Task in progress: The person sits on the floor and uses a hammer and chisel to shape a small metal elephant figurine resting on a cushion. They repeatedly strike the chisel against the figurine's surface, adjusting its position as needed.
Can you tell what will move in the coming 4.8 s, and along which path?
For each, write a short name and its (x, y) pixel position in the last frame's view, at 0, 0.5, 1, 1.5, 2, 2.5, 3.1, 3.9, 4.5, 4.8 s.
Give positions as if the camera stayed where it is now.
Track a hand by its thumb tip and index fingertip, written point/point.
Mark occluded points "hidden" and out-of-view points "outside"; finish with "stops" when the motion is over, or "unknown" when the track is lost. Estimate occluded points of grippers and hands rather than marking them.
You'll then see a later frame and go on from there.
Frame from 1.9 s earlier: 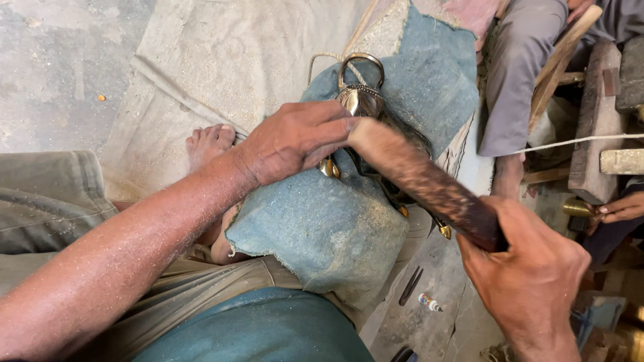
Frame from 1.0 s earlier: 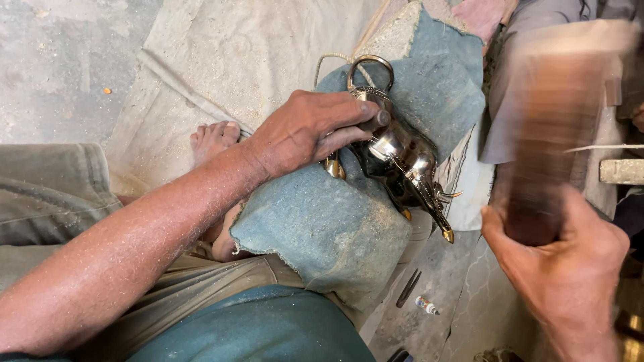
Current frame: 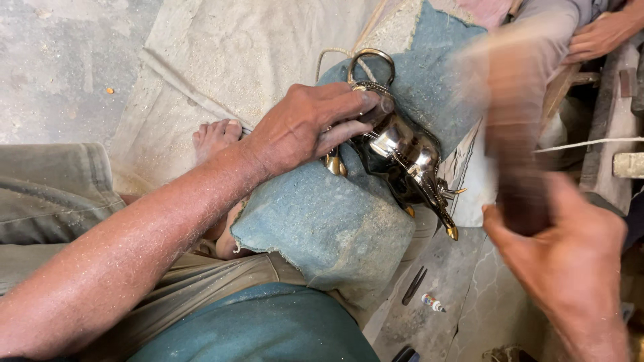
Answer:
dark wooden mallet stick: (518, 136) (589, 146) (455, 136) (460, 141) (573, 101) (471, 86) (568, 104) (609, 194) (431, 318) (446, 327)
small steel chisel: (382, 107) (378, 108) (371, 105) (370, 109) (365, 96) (363, 92) (360, 91) (330, 43) (349, 68) (361, 75)
left hand: (367, 134)/(375, 101) (363, 137)/(375, 99) (367, 132)/(369, 102) (365, 129)/(368, 96) (364, 119)/(364, 83) (362, 120)/(362, 85) (360, 118)/(359, 85) (338, 69)/(334, 51) (357, 85)/(353, 71) (366, 95)/(363, 82)
right hand: (490, 209)/(514, 179) (498, 202)/(529, 197) (482, 192)/(505, 178) (511, 215)/(517, 195) (507, 137)/(524, 129) (504, 165)/(520, 141) (525, 79)/(548, 66) (494, 214)/(521, 205) (388, 281)/(407, 271) (398, 275)/(408, 267)

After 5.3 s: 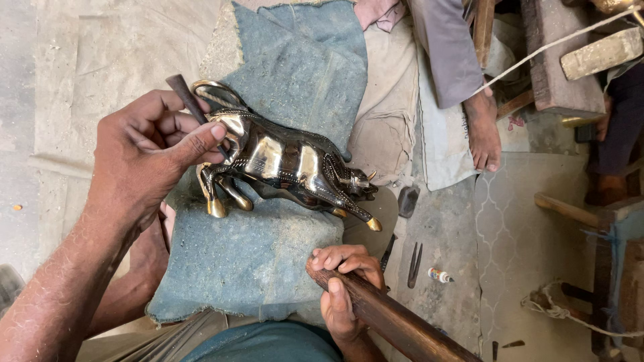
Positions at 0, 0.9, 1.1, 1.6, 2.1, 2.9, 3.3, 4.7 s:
dark wooden mallet stick: (394, 318) (392, 292) (414, 286) (433, 142) (326, 107) (302, 107) (344, 21) (274, 23)
small steel chisel: (196, 111) (205, 111) (208, 111) (208, 114) (216, 121) (207, 118) (200, 121) (186, 127)
left hand: (213, 129)/(211, 110) (217, 135)/(215, 110) (218, 139)/(217, 98) (223, 139)/(207, 95) (227, 149)/(213, 104) (221, 143)/(204, 100) (216, 144)/(189, 103) (204, 144)/(176, 102)
right hand: (333, 280)/(343, 266) (344, 263)/(350, 252) (340, 268)/(353, 245) (369, 208)/(385, 186) (390, 136)/(368, 95) (379, 146)/(355, 100) (385, 133)/(359, 79) (298, 117)/(286, 78)

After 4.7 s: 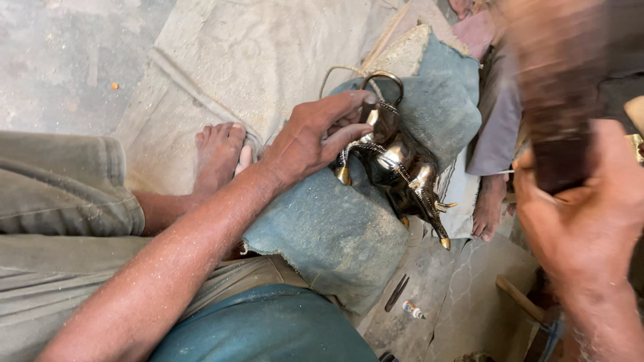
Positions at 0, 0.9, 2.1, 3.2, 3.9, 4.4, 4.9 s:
dark wooden mallet stick: (558, 96) (460, 122) (472, 124) (500, 27) (455, 46) (511, 24) (511, 33)
small steel chisel: (366, 111) (366, 109) (370, 115) (342, 86) (357, 85) (359, 87) (359, 90)
left hand: (371, 130)/(373, 88) (370, 131)/(373, 92) (372, 130)/(378, 100) (356, 102)/(353, 73) (367, 111)/(367, 79) (368, 110)/(370, 75) (368, 112)/(373, 77)
right hand: (518, 155)/(540, 130) (523, 168)/(528, 131) (531, 190)/(532, 153) (547, 106)/(549, 68) (544, 92)/(533, 59) (532, 86)/(532, 63) (532, 102)/(517, 69)

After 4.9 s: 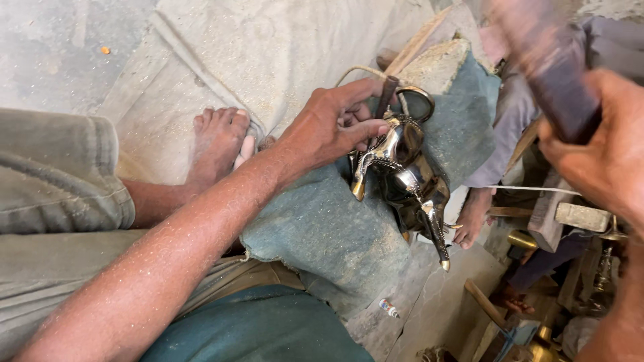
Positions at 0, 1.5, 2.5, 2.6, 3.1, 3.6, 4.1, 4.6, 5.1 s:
dark wooden mallet stick: (548, 65) (602, 134) (593, 155) (592, 154) (481, 160) (421, 256) (542, 172) (565, 159) (543, 217)
small steel chisel: (384, 101) (389, 118) (398, 123) (393, 124) (395, 127) (361, 88) (383, 127) (398, 137) (398, 134)
left hand: (390, 126)/(401, 89) (390, 143)/(395, 107) (395, 145)/(401, 113) (390, 147)/(397, 114) (396, 146)/(403, 114) (364, 110)/(366, 87) (383, 148)/(392, 111) (393, 155)/(403, 125) (392, 153)/(405, 119)
right hand: (554, 139)/(546, 104) (523, 181)/(541, 182) (520, 204)/(544, 184) (521, 205)/(547, 193) (536, 234)/(534, 204) (404, 262)/(409, 253) (472, 228)/(485, 221) (502, 198)/(524, 173) (501, 206)/(550, 189)

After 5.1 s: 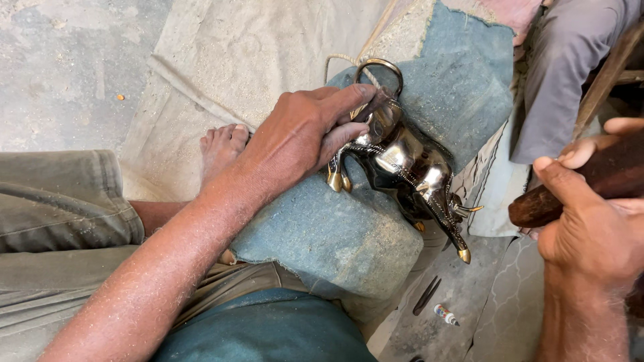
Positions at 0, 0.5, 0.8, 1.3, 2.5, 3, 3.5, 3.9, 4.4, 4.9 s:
shiny brass bull figurine: (401, 160) (401, 160) (401, 160) (401, 160) (415, 165) (317, 169) (305, 189) (298, 187) (288, 193) (279, 195)
dark wooden mallet stick: (594, 176) (601, 165) (598, 173) (468, 235) hidden hidden hidden hidden hidden hidden
small steel chisel: (368, 109) (359, 103) (360, 106) (309, 30) hidden hidden hidden (313, 79) (241, 89) hidden
left hand: (366, 131)/(373, 91) (361, 129)/(364, 88) (363, 131)/(365, 90) (323, 59)/(315, 41) (372, 71)/(359, 75) (354, 56)/(369, 52) (380, 74)/(392, 80) (364, 81)/(358, 68) (290, 86)/(292, 83) (247, 271)/(225, 221)
right hand: (534, 172)/(595, 138) (528, 184)/(574, 150) (524, 164)/(567, 126) (448, 246)/(465, 229) (488, 251)/(476, 243) (300, 302)/(299, 285) (384, 183)/(401, 124) (351, 167)/(354, 119) (338, 192)/(341, 140) (339, 188)/(354, 132)

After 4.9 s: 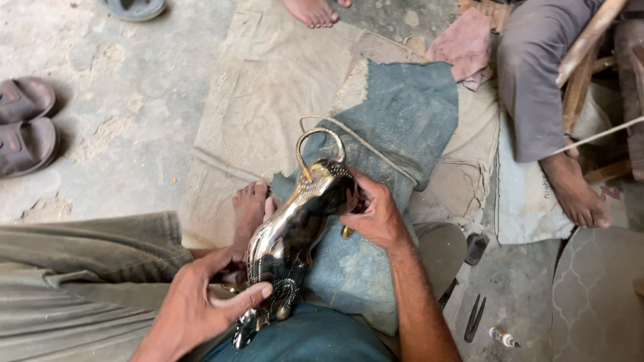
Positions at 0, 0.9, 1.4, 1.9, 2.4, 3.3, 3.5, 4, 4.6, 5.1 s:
shiny brass bull figurine: (294, 231) (375, 187) (378, 191) (373, 195) (380, 194) (393, 202) stops
dark wooden mallet stick: hidden hidden hidden hidden hidden hidden hidden (496, 277) (477, 273) (504, 258)
small steel chisel: hidden hidden hidden (307, 163) (305, 177) (344, 238) (354, 254) (410, 187) (419, 197) (424, 189)
left hand: (269, 287)/(251, 254) (356, 139)/(331, 156) (335, 140)/(328, 129) (330, 155)/(324, 146) (328, 166)/(326, 149) (309, 344)/(333, 305) (329, 270)/(352, 241) (396, 202)/(417, 182) (398, 192)/(414, 195) (394, 187)/(410, 185)
right hand: (338, 214)/(339, 169) (406, 235)/(427, 207) (407, 227)/(409, 206) (422, 260)/(426, 240) (390, 101)/(413, 72) (397, 211)/(403, 202) (402, 208)/(409, 194) (436, 289)/(452, 272) (432, 299)/(451, 280) (458, 278)/(474, 264)

